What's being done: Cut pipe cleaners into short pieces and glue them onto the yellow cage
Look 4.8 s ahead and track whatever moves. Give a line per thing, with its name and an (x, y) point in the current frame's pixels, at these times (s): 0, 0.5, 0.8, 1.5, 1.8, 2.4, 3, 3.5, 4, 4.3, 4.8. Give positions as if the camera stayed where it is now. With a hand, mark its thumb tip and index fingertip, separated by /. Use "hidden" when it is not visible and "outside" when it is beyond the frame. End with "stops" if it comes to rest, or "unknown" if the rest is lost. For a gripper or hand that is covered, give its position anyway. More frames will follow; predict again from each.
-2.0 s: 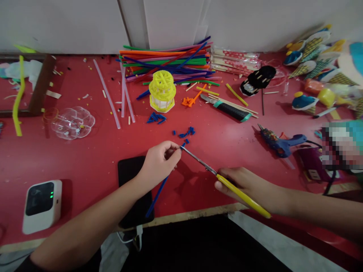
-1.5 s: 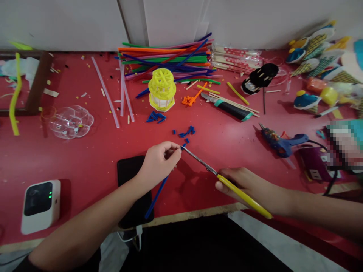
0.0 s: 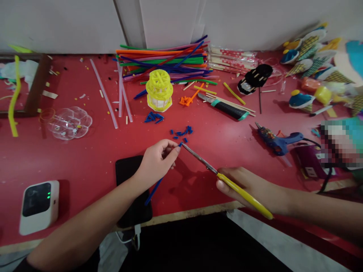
blue pipe cleaner: (159, 182) (158, 182) (158, 182) (158, 183) (157, 183) (155, 185) (153, 186) stops
right hand: (209, 183)/(229, 191) (204, 182)/(226, 190) (206, 185)/(226, 189) (204, 184)/(225, 190) (205, 180)/(226, 189) (206, 180)/(227, 188) (204, 185)/(224, 192) (206, 184)/(226, 191) (204, 183)/(225, 191) (204, 181)/(225, 190) (204, 178)/(226, 186)

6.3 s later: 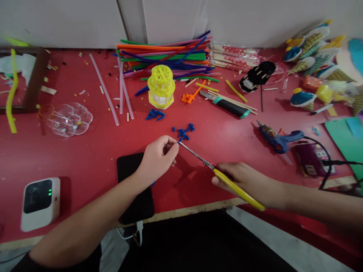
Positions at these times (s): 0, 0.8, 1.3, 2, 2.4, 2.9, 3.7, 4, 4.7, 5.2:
yellow-handled scissors: (218, 174) (220, 169) (220, 167) (234, 166) (243, 165) (244, 166) (246, 164) (247, 162) (239, 168) (222, 175)
blue pipe cleaner: (154, 184) (180, 141) (180, 140) (178, 138) (175, 141) (175, 141) (177, 141) (178, 142) (176, 141) (181, 144)
right hand: (204, 178)/(224, 183) (207, 173)/(224, 185) (208, 171)/(220, 179) unknown

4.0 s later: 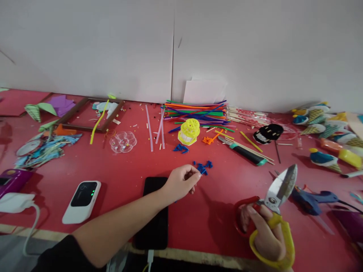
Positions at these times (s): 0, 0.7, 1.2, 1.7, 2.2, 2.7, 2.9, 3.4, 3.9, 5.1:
yellow-handled scissors: (272, 209) (264, 216) (245, 218) (243, 216) (244, 217) (242, 218) (242, 217) (242, 212) (242, 212) (240, 215)
right hand: (245, 203)/(246, 227) (251, 220)/(258, 242) (230, 215)/(249, 235) (230, 215)/(248, 234) (229, 216)/(249, 234) (227, 219)/(247, 235) (227, 216)/(247, 233) (228, 213)/(250, 235) (227, 211)/(245, 235) (225, 212)/(245, 232)

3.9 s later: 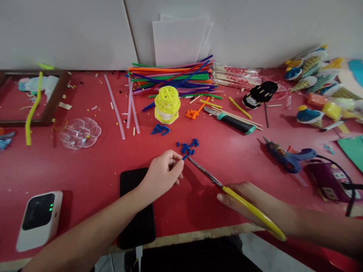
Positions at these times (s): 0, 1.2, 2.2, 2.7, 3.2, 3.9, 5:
yellow-handled scissors: (228, 191) (226, 194) (227, 193) (230, 187) (232, 184) (227, 189) (230, 185)
right hand: (213, 196)/(231, 211) (211, 198)/(231, 207) (212, 197)/(233, 207) (215, 191)/(239, 204) (219, 186)/(239, 201) (213, 193)/(235, 203) (217, 187)/(238, 203)

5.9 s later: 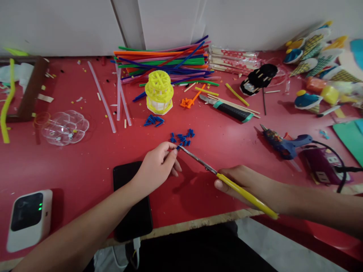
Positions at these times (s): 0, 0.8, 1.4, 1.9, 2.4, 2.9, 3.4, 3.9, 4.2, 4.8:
right hand: (208, 185)/(231, 193) (205, 184)/(232, 193) (210, 182)/(232, 194) (206, 185)/(229, 194) (208, 182)/(228, 192) (211, 179)/(230, 191) (209, 188)/(231, 198) (203, 187)/(225, 197) (203, 188)/(225, 197) (210, 180)/(235, 192)

